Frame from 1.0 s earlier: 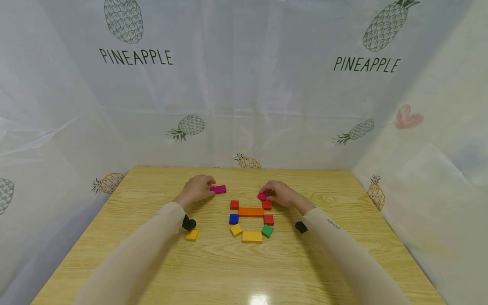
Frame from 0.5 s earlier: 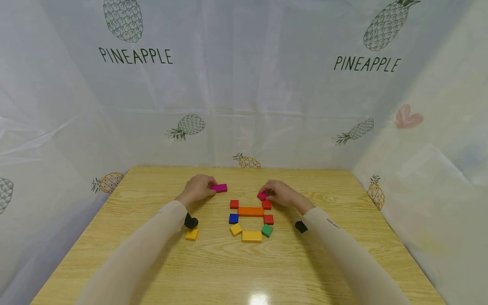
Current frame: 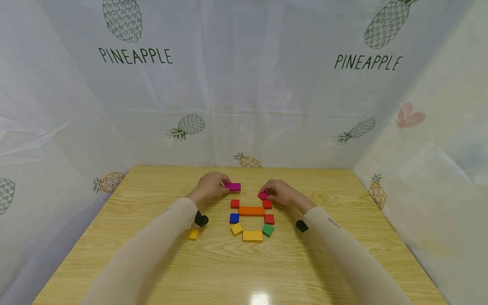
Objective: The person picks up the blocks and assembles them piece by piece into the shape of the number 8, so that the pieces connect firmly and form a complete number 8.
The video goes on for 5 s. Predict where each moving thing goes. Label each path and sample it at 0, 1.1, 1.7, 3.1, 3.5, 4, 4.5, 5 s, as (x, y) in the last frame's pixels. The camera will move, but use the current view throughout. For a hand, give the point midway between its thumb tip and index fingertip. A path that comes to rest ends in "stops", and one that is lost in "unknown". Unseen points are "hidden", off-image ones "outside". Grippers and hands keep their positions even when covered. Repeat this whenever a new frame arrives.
magenta rectangular block: (233, 187) (249, 193) stops
left hand: (230, 190) (247, 195) (248, 194) (248, 194) (245, 189) (226, 199) (200, 230) (191, 239)

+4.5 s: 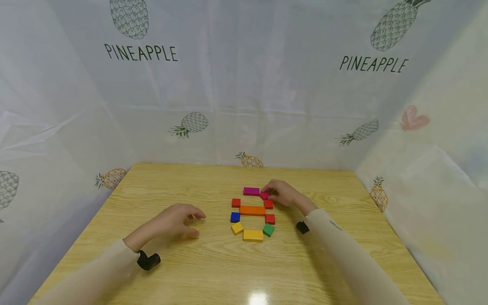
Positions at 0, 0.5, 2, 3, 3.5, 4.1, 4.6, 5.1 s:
small yellow square block: (194, 230) (194, 232) (234, 189) (239, 194) stops
left hand: (201, 228) (192, 237) (235, 191) (240, 196) stops

